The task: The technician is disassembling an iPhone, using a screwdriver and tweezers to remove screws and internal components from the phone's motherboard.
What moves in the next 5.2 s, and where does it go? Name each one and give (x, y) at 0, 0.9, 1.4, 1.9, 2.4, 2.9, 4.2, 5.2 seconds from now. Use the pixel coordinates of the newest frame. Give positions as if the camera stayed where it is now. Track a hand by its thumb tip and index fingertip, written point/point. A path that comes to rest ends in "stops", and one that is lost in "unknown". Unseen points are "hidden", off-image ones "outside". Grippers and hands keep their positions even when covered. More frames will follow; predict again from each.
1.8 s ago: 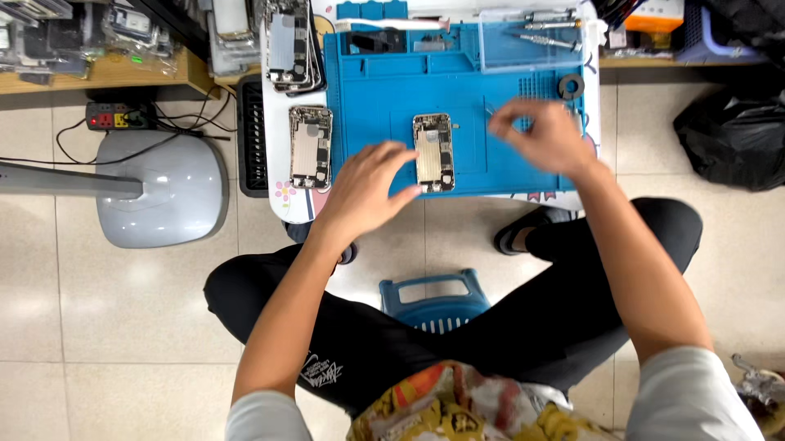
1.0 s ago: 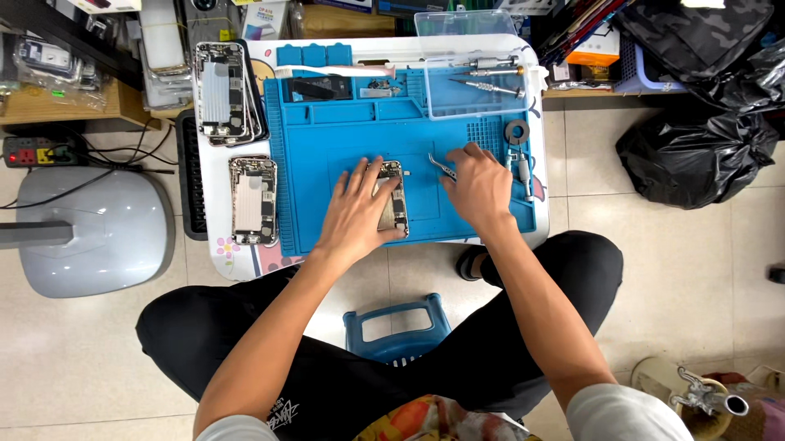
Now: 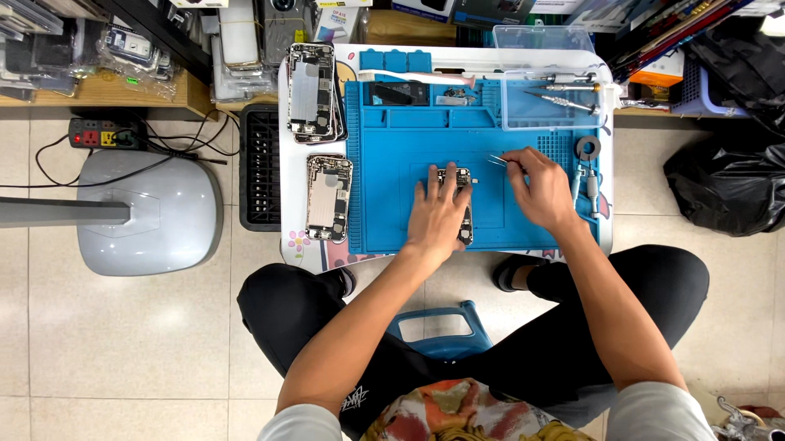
curved metal tweezers: (505, 163) (450, 169) (439, 170) (442, 175) (440, 176) (434, 176) (444, 174) (443, 176)
tiny silver phone part: (475, 180) (475, 180) (475, 180) (428, 171) stops
left hand: (461, 250)/(469, 188) (413, 240)/(417, 181) (406, 236)/(405, 171) (408, 238)/(409, 177) (413, 238)/(416, 176) stops
right hand: (514, 158)/(503, 158) (445, 168)/(443, 166) (434, 172)/(432, 169) (435, 172)/(433, 173) (434, 172)/(432, 169) (431, 175)/(429, 174) (439, 170)/(435, 168) (439, 170)/(434, 172)

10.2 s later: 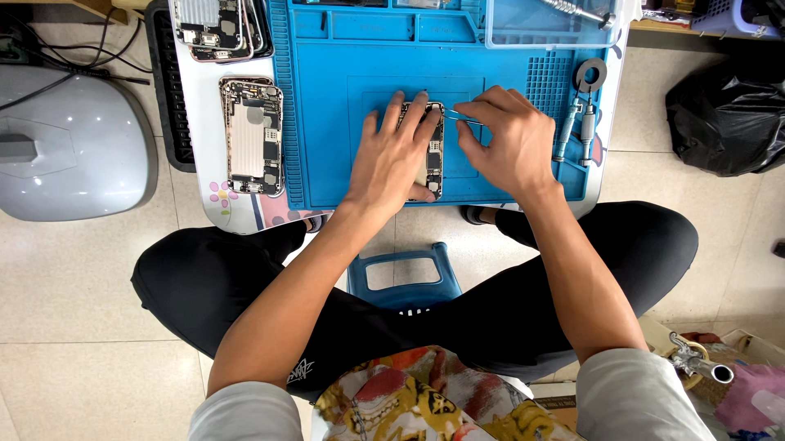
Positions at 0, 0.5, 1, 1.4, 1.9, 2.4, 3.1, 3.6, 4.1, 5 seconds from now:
curved metal tweezers: (467, 118) (486, 102) hidden hidden hidden hidden hidden hidden (497, 110) (497, 110)
teal precision screwdriver: (565, 131) (565, 131) (565, 131) (565, 131) (565, 131) (565, 131) (565, 131) (565, 131) (565, 131) (592, 118)
left hand: (431, 204)/(436, 117) (435, 204)/(437, 109) (431, 202)/(435, 111) (432, 202)/(435, 110) (431, 202)/(431, 109) (429, 201)/(431, 108) (431, 203)/(428, 108) (428, 204)/(428, 113) (433, 203)/(429, 106) (435, 176)/(435, 108)
right hand: (459, 115)/(458, 113) (478, 97)/(479, 88) (444, 112)/(438, 105) (439, 111)/(435, 104) (441, 106)/(435, 106) (442, 107)/(437, 107) (442, 106)/(437, 105) (444, 108)/(439, 106) (577, 95)/(588, 95) (585, 129)/(585, 120)

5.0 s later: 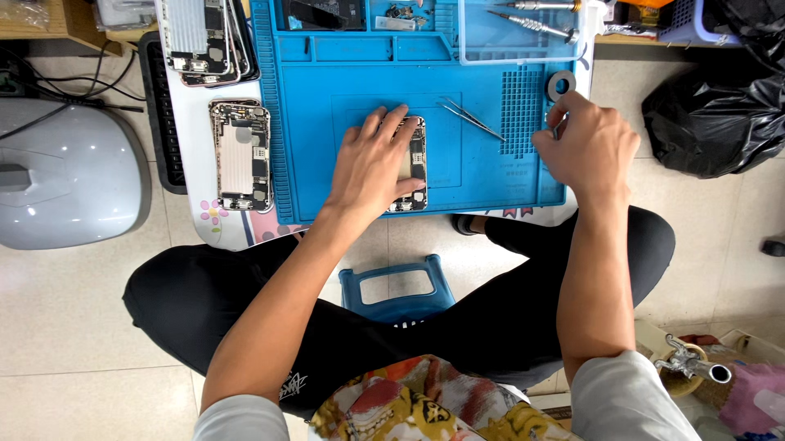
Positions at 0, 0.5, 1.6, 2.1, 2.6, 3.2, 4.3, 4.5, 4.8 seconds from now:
teal precision screwdriver: (561, 125) (515, 103) (588, 93) (571, 96) (571, 100) (489, 94) (463, 86) (464, 86) (480, 92)
left hand: (419, 187)/(414, 122) (434, 166)/(415, 104) (424, 79)/(409, 73) (421, 71)/(410, 72) (420, 70)/(411, 74) (403, 123)/(405, 100) (414, 143)/(408, 108) (414, 141)/(408, 111) (419, 109)/(418, 87)
right hand: (557, 136)/(557, 128) (492, 122)/(495, 107) (570, 73)/(537, 77) (544, 76)/(518, 85) (543, 80)/(519, 86) (463, 88)/(458, 82) (445, 86)/(443, 72) (448, 85)/(444, 73) (474, 81)/(457, 88)

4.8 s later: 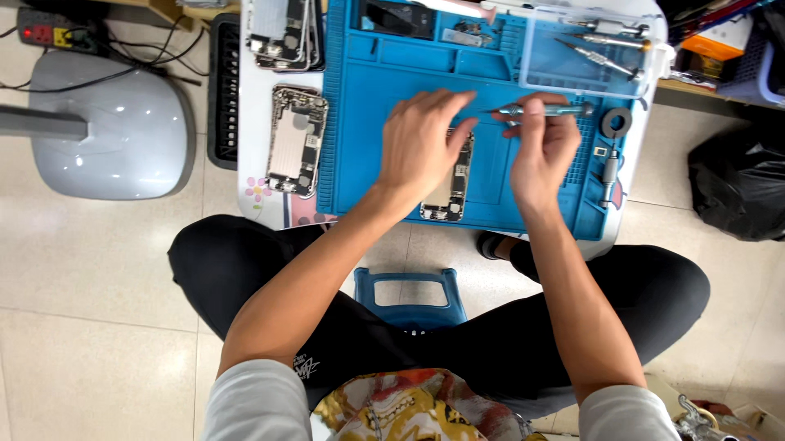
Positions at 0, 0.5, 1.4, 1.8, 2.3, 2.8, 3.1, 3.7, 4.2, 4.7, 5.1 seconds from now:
teal precision screwdriver: (542, 110) (547, 123) (594, 132) (583, 144) (571, 150) (565, 149) (561, 148) (557, 144) (554, 142) (558, 131) (515, 118)
left hand: (473, 119)/(476, 98) (483, 141)/(496, 132) (494, 147)/(502, 146) (499, 146)/(504, 148) (495, 146)/(500, 150) (493, 145)/(500, 151) (493, 145)/(500, 147) (489, 147)/(496, 145) (486, 145)/(495, 143) (468, 181)/(456, 132) (473, 194)/(451, 137)
right hand: (534, 100)/(515, 105) (552, 116)/(530, 124) (574, 127)/(570, 128) (551, 137)/(556, 135) (533, 142)/(538, 142) (529, 142)/(536, 141) (526, 140)/(532, 141) (523, 138)/(529, 137) (520, 137)/(526, 136) (530, 123)/(530, 124) (490, 112)/(486, 115)

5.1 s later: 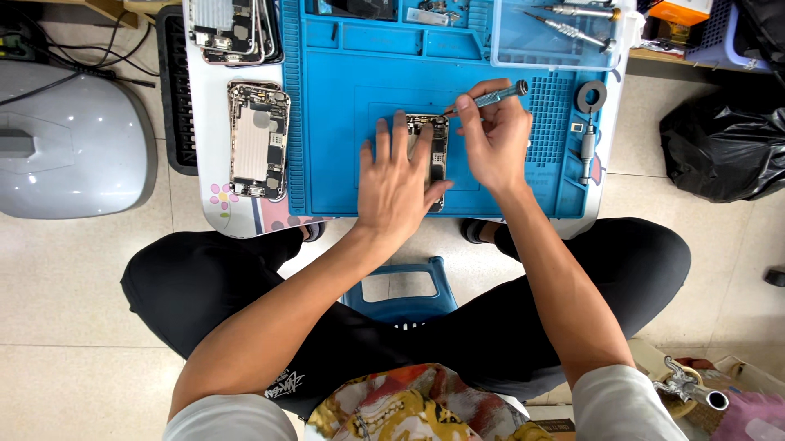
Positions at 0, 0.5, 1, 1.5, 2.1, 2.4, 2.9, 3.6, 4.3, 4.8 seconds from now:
teal precision screwdriver: (489, 99) (482, 100) (479, 100) stops
right hand: (463, 95)/(459, 99) (455, 96)/(459, 103) (451, 98)/(455, 106) (447, 102)/(449, 113) (444, 105)/(448, 102) (445, 105)/(446, 111) (446, 105)/(448, 119) (446, 102)/(446, 113) (447, 100)/(449, 110) (445, 102)/(447, 104)

